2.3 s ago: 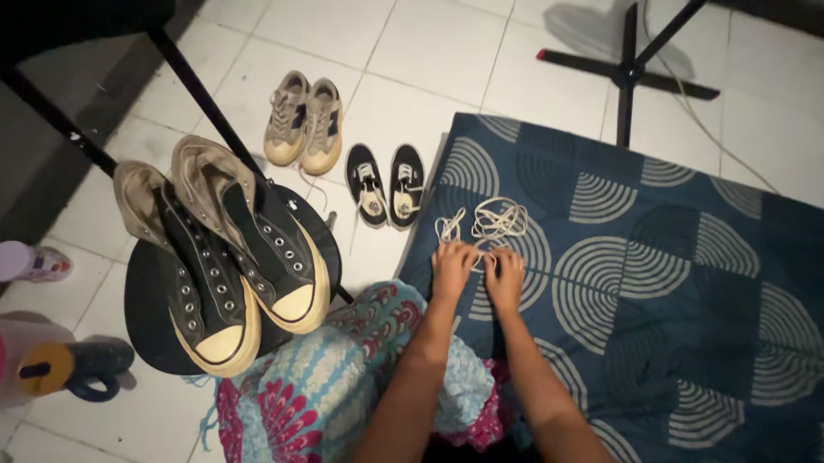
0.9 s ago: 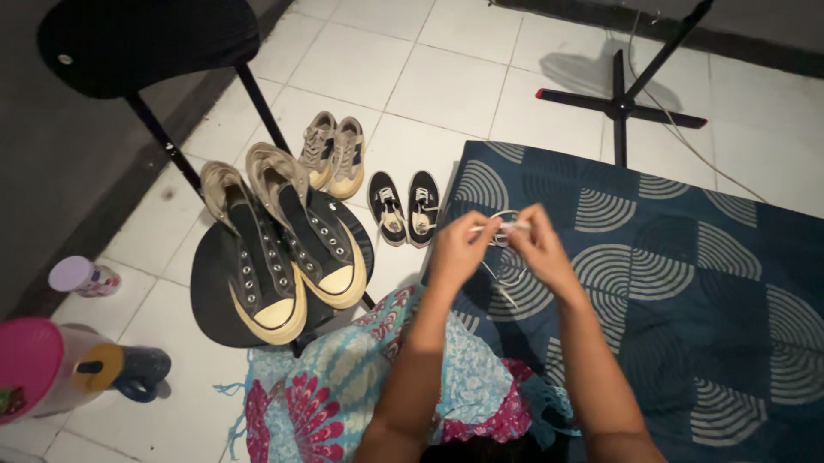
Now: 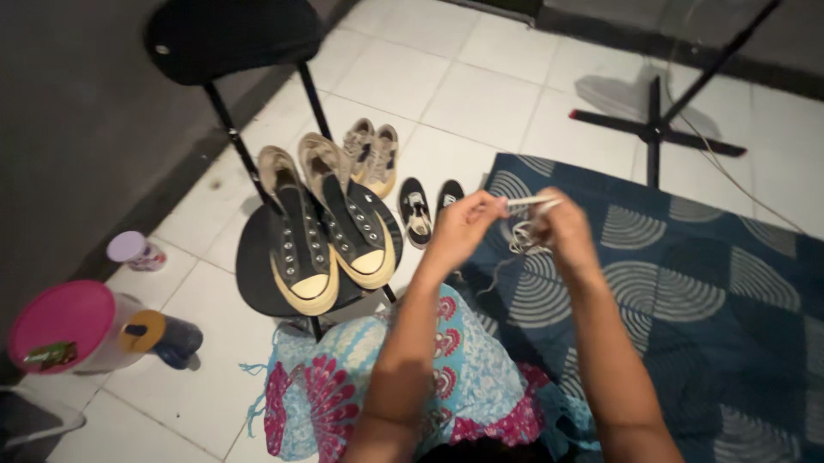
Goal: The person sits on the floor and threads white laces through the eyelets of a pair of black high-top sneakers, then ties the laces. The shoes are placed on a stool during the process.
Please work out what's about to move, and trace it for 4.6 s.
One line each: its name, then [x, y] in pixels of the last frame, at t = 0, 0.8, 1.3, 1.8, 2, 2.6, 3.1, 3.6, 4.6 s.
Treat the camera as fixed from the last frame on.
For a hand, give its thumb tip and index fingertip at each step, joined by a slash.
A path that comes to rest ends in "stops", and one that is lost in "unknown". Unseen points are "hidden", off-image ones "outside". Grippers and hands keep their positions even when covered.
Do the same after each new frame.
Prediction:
white shoelace: [523, 206] [296, 176] [313, 180] [313, 203] [304, 216] [301, 222] [301, 223] [301, 224] [321, 231]
left hand: [496, 207]/[502, 213] [305, 168]/[302, 148] [292, 163]/[283, 135] [339, 225]/[314, 216] [344, 253]/[351, 241] [336, 260]/[334, 253] [337, 258]/[331, 256] [338, 256]/[333, 251] [338, 253]/[337, 248]
right hand: [547, 197]/[539, 213] [253, 148]/[256, 75] [323, 243]/[320, 220] [353, 211]/[354, 221] [342, 229]/[336, 224] [364, 231]/[362, 221] [365, 237]/[369, 224] [355, 250]/[352, 240] [384, 220]/[382, 223]

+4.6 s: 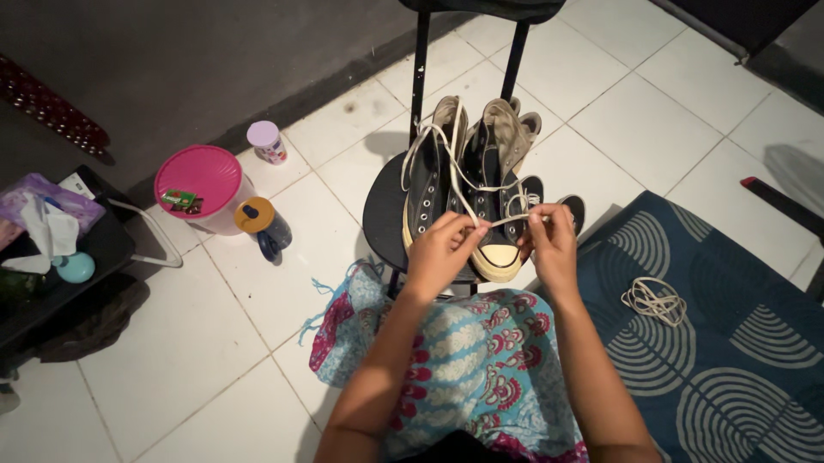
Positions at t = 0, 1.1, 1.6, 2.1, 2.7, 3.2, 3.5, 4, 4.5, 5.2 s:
white shoelace: [470, 201] [480, 192] [506, 218] [489, 154] [513, 234] [502, 203] [501, 222] [519, 238] [523, 217] [513, 222]
black high-top sneaker: [494, 199] [496, 193] [495, 203] [510, 211] [510, 211] [510, 211] [510, 211] [510, 211] [510, 211] [511, 199]
left hand: [486, 231]/[486, 225] [504, 233]/[493, 215] [488, 239]/[482, 225] [498, 176]/[507, 153] [497, 201]/[500, 201] [450, 190]/[443, 171] [584, 254]/[568, 228] [555, 281]/[552, 284] [452, 217]/[444, 226] [498, 234]/[493, 228]
right hand: [533, 214]/[529, 216] [538, 199]/[538, 197] [714, 152]/[713, 160] [489, 182]/[486, 163] [571, 194]/[570, 186] [704, 205]/[699, 190] [603, 219]/[598, 207] [648, 215]/[635, 207] [777, 210]/[791, 198] [531, 234]/[529, 227]

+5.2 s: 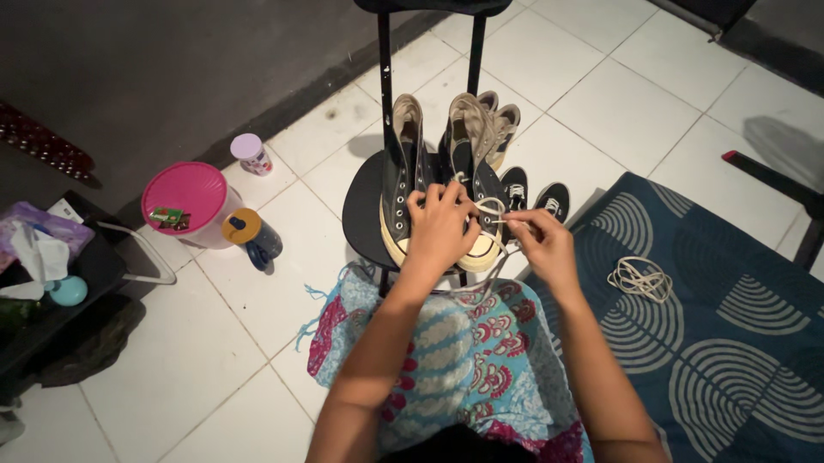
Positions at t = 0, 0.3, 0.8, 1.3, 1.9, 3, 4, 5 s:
white shoelace: [492, 212] [491, 211] [490, 210] [492, 209] [483, 214] [485, 204] [472, 198] [459, 156]
black high-top sneaker: [472, 188] [472, 188] [468, 188] [466, 184] [469, 189] [465, 189] [468, 205] [468, 203]
left hand: [477, 225]/[472, 219] [478, 228]/[477, 220] [481, 230]/[477, 226] [474, 220]/[473, 216] [457, 205]/[455, 202] [485, 217]/[477, 211] [458, 165]/[455, 154] [438, 106]/[439, 93]
right hand: [510, 223]/[508, 216] [504, 221]/[506, 217] [496, 224]/[500, 220] [491, 229]/[506, 219] [476, 230]/[499, 217] [496, 214]/[485, 213] [480, 229]/[484, 222] [482, 221]/[485, 222]

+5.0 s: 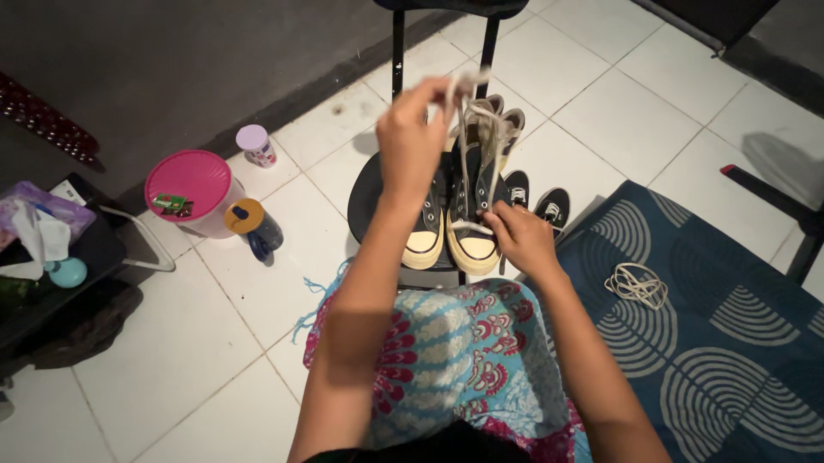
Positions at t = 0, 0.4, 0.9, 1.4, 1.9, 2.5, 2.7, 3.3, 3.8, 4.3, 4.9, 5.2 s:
white shoelace: [471, 148] [489, 167] [495, 183] [459, 166] [487, 192] [498, 187] [503, 189] [489, 201] [475, 205] [475, 186] [474, 181] [481, 190]
left hand: [453, 97]/[455, 85] [499, 176]/[475, 128] [486, 212]/[484, 212] [400, 137]/[401, 136] [483, 219]/[463, 164] [475, 229]/[470, 175] [478, 228]/[469, 174] [480, 209]/[471, 208] [450, 179]/[441, 176] [499, 237]/[484, 228] [491, 226]/[484, 224] [489, 240]/[482, 231]
right hand: [488, 216]/[490, 217] [502, 202]/[497, 212] [522, 182]/[514, 193] [493, 198]/[500, 203] [510, 186]/[508, 200] [608, 120]/[591, 130] [624, 116]/[603, 120] [519, 216]/[544, 209] [502, 220]/[523, 234] [492, 216]/[493, 208] [493, 192]/[498, 187] [513, 190]/[518, 188]

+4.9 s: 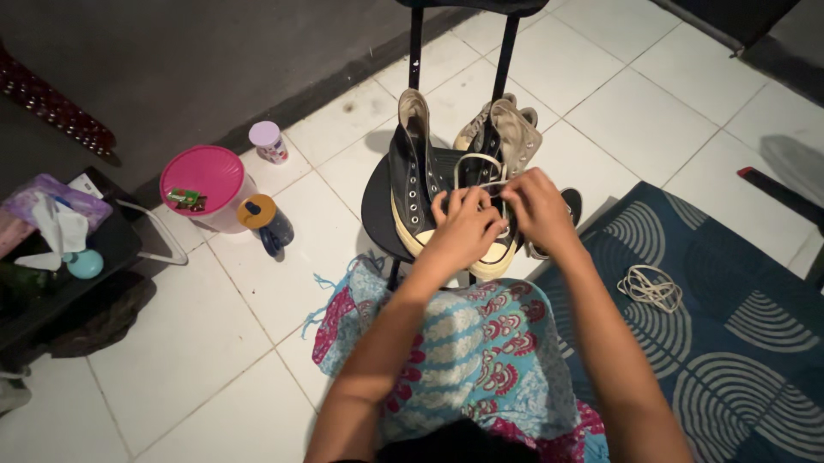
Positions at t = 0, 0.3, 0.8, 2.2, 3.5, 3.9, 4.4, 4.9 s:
left hand: [503, 229]/[496, 226] [501, 242]/[494, 234] [500, 226]/[490, 226] [478, 178]/[467, 163] [483, 218]/[486, 207] [487, 217]/[483, 203] [495, 222]/[490, 214] [500, 232]/[481, 221]
right hand: [506, 194]/[511, 189] [526, 192]/[532, 190] [509, 191]/[514, 187] [502, 190]/[504, 189] [496, 198]/[502, 190] [501, 194]/[503, 195] [508, 192]/[514, 189] [517, 167]/[524, 167]

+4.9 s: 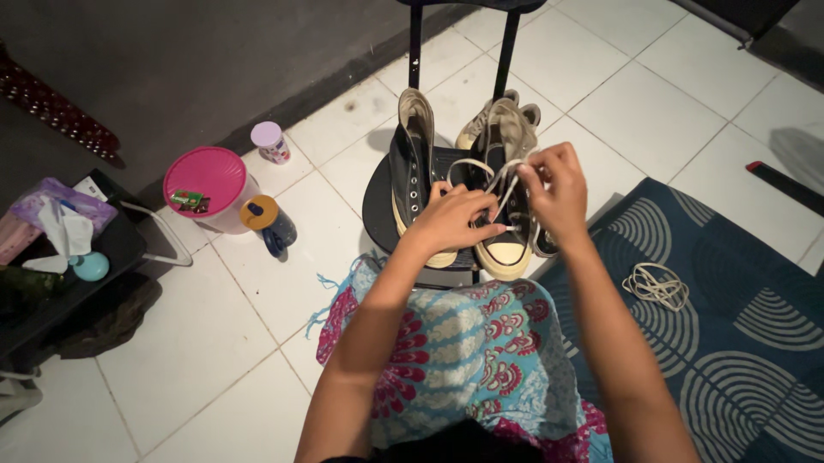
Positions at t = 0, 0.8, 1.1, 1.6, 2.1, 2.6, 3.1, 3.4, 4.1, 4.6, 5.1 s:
white shoelace: [502, 184] [522, 183] [602, 161] [679, 232] [614, 337] [603, 347] [614, 347] [602, 353] [692, 352] [701, 335] [669, 269]
left hand: [504, 233]/[485, 222] [536, 132]/[538, 145] [646, 98]/[633, 113] outside [788, 440]/[773, 449] [776, 432]/[761, 454] outside outside [696, 354]/[677, 362] [710, 333]/[694, 339] [675, 256]/[656, 260]
right hand: [521, 167]/[528, 167] [544, 186]/[550, 176] [673, 133]/[675, 104] outside outside/[808, 456] [722, 437]/[720, 434] outside/[776, 444] outside outside outside/[794, 346] [671, 271]/[666, 260]

